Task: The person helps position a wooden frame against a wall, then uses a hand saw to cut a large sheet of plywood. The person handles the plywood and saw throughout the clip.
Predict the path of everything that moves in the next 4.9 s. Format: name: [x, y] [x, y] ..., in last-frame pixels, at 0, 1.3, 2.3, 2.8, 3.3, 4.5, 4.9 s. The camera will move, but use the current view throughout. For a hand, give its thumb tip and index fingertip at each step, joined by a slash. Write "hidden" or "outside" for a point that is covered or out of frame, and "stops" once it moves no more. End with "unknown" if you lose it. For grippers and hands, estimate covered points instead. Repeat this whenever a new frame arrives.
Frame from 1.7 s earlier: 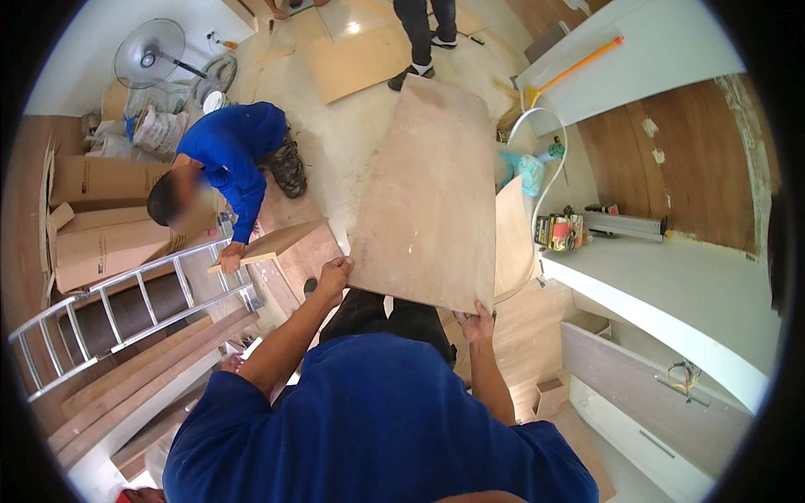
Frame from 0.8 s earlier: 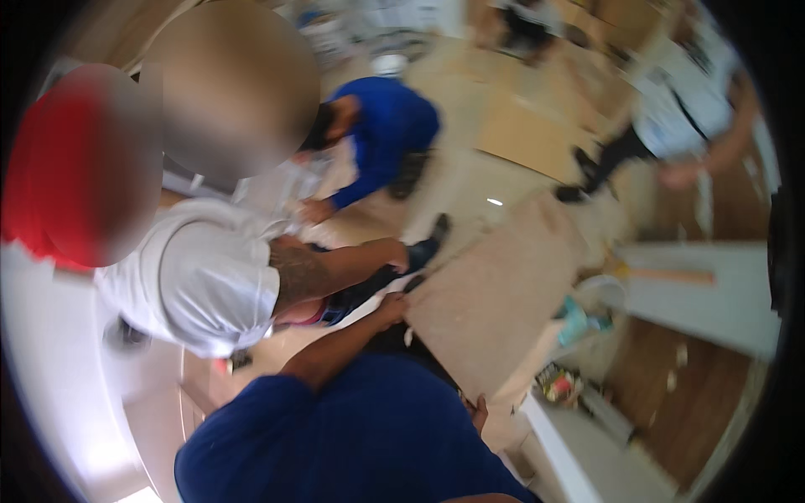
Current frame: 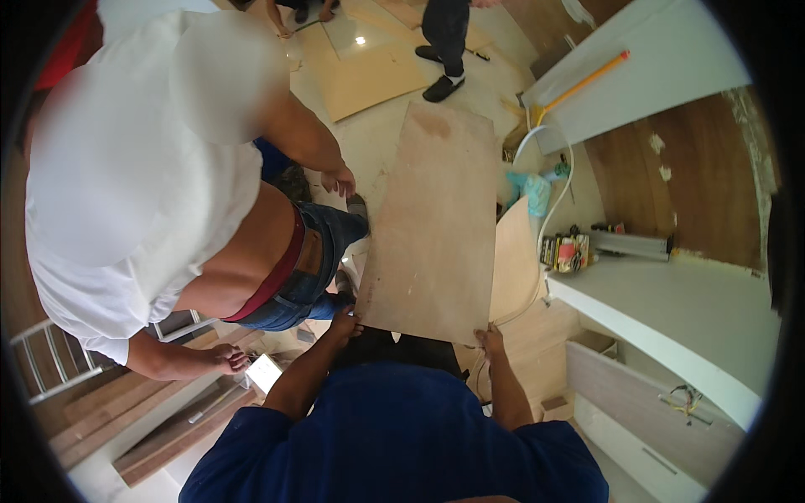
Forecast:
large plywood board: [435, 216] [434, 200] [441, 185] stops
blue-handled hand saw: hidden hidden [498, 483] [495, 481] outside [447, 258] [423, 255]
left hand: [360, 315]/[359, 306] [361, 294]/[358, 295] [364, 249]/[364, 249] [418, 246]/[418, 243] [347, 258]/[349, 250] [445, 268]/[447, 269] [410, 279]/[410, 275]
right hand: [478, 324]/[479, 324] [450, 310]/[463, 304] [459, 358]/[466, 353] [487, 457]/[486, 470] [535, 492]/[531, 501] [427, 283]/[447, 257] [453, 306]/[459, 286]

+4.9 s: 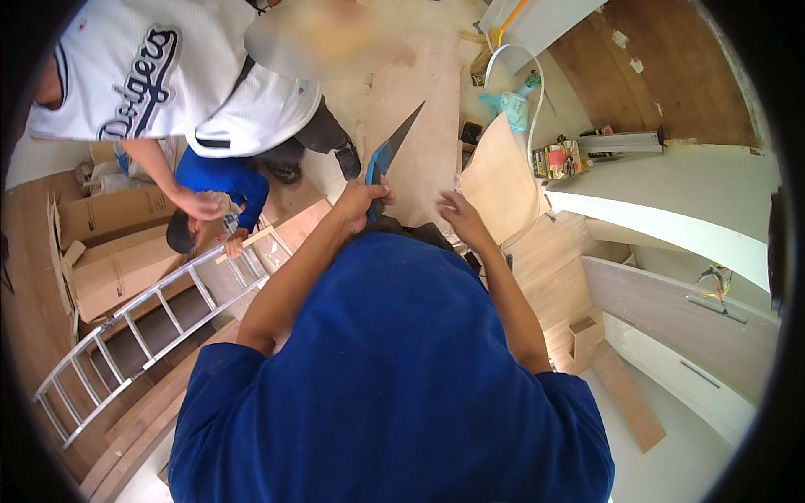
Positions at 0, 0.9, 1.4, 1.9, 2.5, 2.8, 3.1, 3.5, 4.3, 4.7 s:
blue-handled hand saw: [387, 151] [364, 159] [346, 156] [315, 172] [293, 139] [261, 136] [254, 118] [272, 87] [328, 41] [330, 37]
left hand: [388, 187]/[387, 183] [376, 188]/[374, 190] [362, 177]/[360, 178] [334, 194]/[331, 194] [305, 164]/[300, 168] [277, 161]/[272, 165] [267, 142]/[261, 144] [284, 109]/[278, 114] [307, 69]/[305, 62] [307, 63]/[307, 55]
right hand: [441, 210]/[444, 193] [488, 219]/[486, 216] [490, 236]/[490, 236] [496, 226]/[494, 223] [439, 236]/[441, 234] [404, 217]/[408, 218] [396, 234]/[399, 233] [395, 195]/[397, 194] [408, 93]/[418, 95] [412, 45]/[422, 40]

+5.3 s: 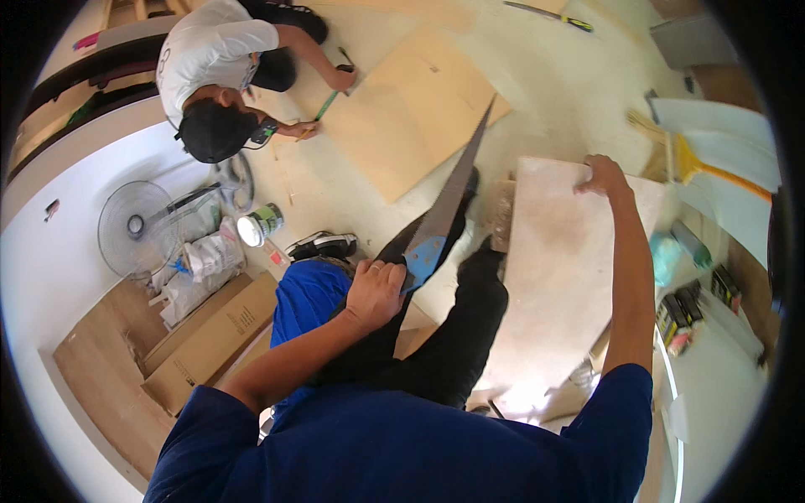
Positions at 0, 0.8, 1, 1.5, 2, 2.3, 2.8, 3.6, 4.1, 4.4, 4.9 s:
large plywood board: [563, 277] [546, 433] [536, 465] outside [618, 500] outside outside outside hidden outside [659, 499]
blue-handled hand saw: [434, 233] [463, 259] [465, 261] [472, 245] [463, 264] [427, 250] [354, 223] [462, 315] [422, 425] [432, 412] [472, 455]
left hand: [400, 292]/[398, 275] [416, 294]/[407, 277] [423, 287]/[414, 267] [438, 269]/[426, 252] [420, 290]/[415, 284] [388, 279]/[385, 271] [325, 257]/[323, 254] [426, 341]/[424, 337] [415, 434]/[412, 428] [407, 423]/[406, 419] [452, 459]/[452, 454]
right hand: [580, 194]/[584, 162] outside outside unknown

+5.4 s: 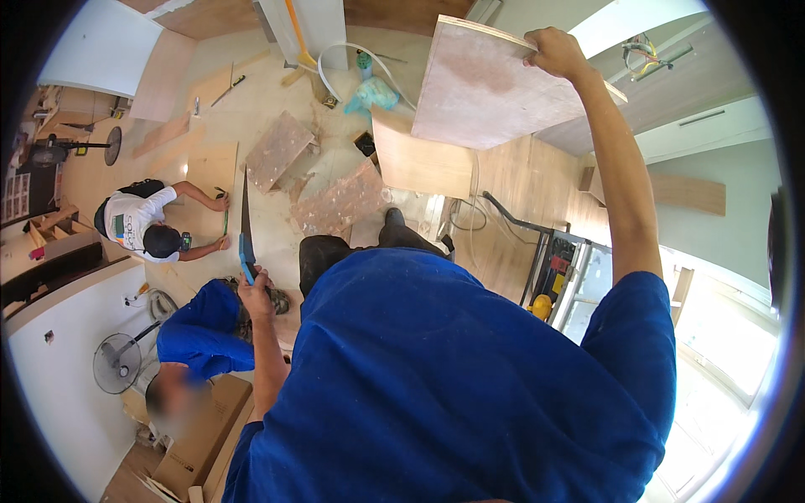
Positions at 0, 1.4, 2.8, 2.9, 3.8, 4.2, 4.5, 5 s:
large plywood board: [491, 91] [485, 70] [483, 77] [486, 78] [509, 82] [518, 84] [514, 76] [499, 75]
blue-handled hand saw: [247, 239] [295, 265] [341, 195] [349, 190] [342, 174] stops
thin curved veneer sheet: [421, 161] [421, 161] [421, 161] [421, 161] [421, 161] [413, 148] [373, 140] [344, 139]
left hand: [264, 272]/[261, 268] [307, 304]/[302, 301] [359, 228]/[350, 229] [370, 227]/[358, 222] [373, 197]/[362, 188] [384, 162]/[381, 163] [347, 147]/[345, 150] [308, 132]/[306, 133]
right hand: [529, 60]/[531, 48] [519, 33]/[523, 10] [516, 16]/outside [523, 21]/outside unknown

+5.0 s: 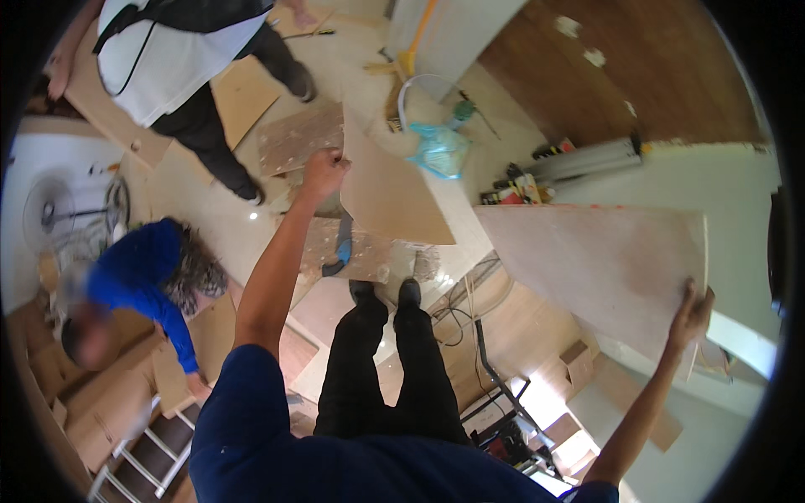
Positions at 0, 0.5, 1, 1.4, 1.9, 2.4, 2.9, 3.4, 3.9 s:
large plywood board: [597, 264] [623, 273] [644, 270] [623, 290] [616, 285] [594, 251] [595, 265] [612, 272] [633, 266]
blue-handled hand saw: [345, 233] [345, 233] [345, 233] [345, 233] [345, 233] [339, 237] [345, 229] [373, 294] [498, 317]
thin curved veneer sheet: [384, 189] [473, 83] [508, 94] [505, 107] stops
left hand: [348, 164]/[346, 161] [534, 27]/[516, 24] outside/[521, 1] [657, 132]/[648, 136] [336, 342]/[327, 349] [344, 276]/[338, 263] [344, 269]/[337, 255] [344, 309]/[339, 285] [407, 319]/[397, 286]
right hand: [694, 286]/[701, 282] [675, 278]/[694, 281] [656, 269]/[676, 267] [663, 275]/[681, 275] [666, 281]/[690, 283] [702, 275]/[725, 281] [699, 290]/[718, 293] [669, 278]/[682, 267] [661, 240]/[675, 230]

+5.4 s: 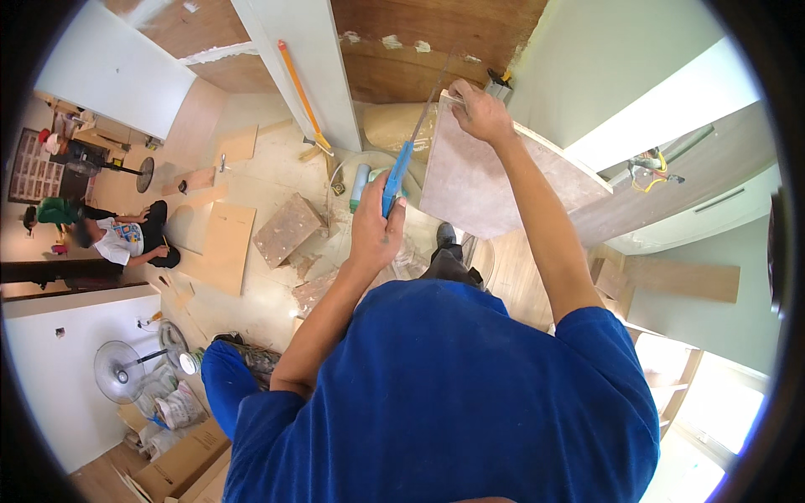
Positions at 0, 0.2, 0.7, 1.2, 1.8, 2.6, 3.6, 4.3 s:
blue-handled hand saw: [402, 161] [404, 163] [400, 165] [385, 178] [347, 224] [337, 223] [411, 196] [425, 197]
left hand: [401, 200]/[390, 172] [402, 206]/[392, 179] [388, 215]/[379, 189] [379, 222]/[370, 194] [344, 267]/[334, 241] [338, 271]/[323, 248] [402, 250]/[387, 220] [424, 233]/[410, 204]
right hand: [455, 108]/[457, 92] [461, 105]/[459, 90] [455, 112]/[451, 94] [462, 97]/[466, 74] [462, 106]/[459, 89] [478, 108]/[473, 95] [481, 129]/[485, 105] [469, 117]/[470, 103]

